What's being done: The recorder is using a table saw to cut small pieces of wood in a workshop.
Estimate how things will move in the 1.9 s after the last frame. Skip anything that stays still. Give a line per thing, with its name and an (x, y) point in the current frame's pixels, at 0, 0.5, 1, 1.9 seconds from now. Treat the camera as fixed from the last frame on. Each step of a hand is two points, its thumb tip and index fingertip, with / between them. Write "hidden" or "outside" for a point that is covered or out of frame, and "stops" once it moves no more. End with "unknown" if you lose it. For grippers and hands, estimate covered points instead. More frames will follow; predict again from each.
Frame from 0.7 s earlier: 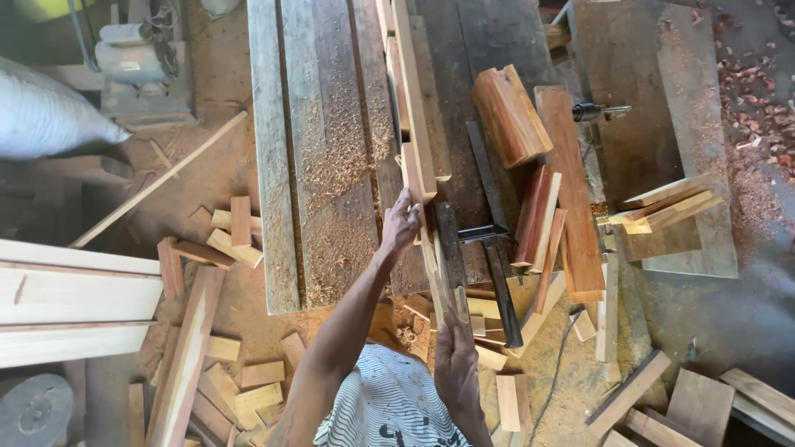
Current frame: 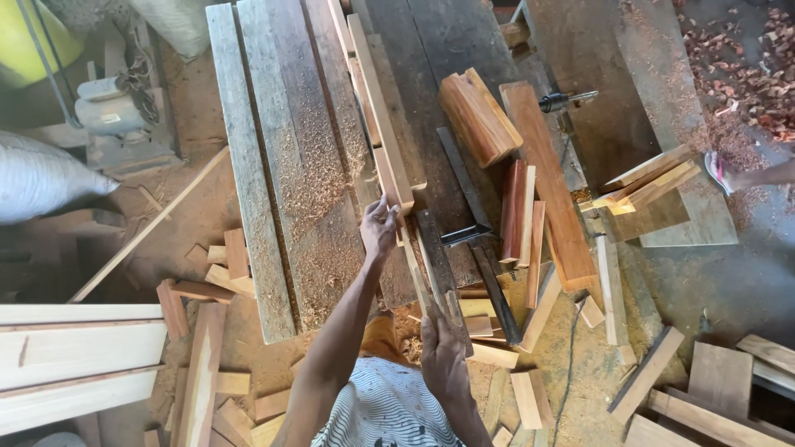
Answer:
thin wooden push stick: (416, 273) (413, 268) (410, 260) (407, 255)
right hand: (428, 320)/(433, 303) (424, 313)/(428, 299) (421, 306)/(426, 290) (418, 296)/(414, 293)

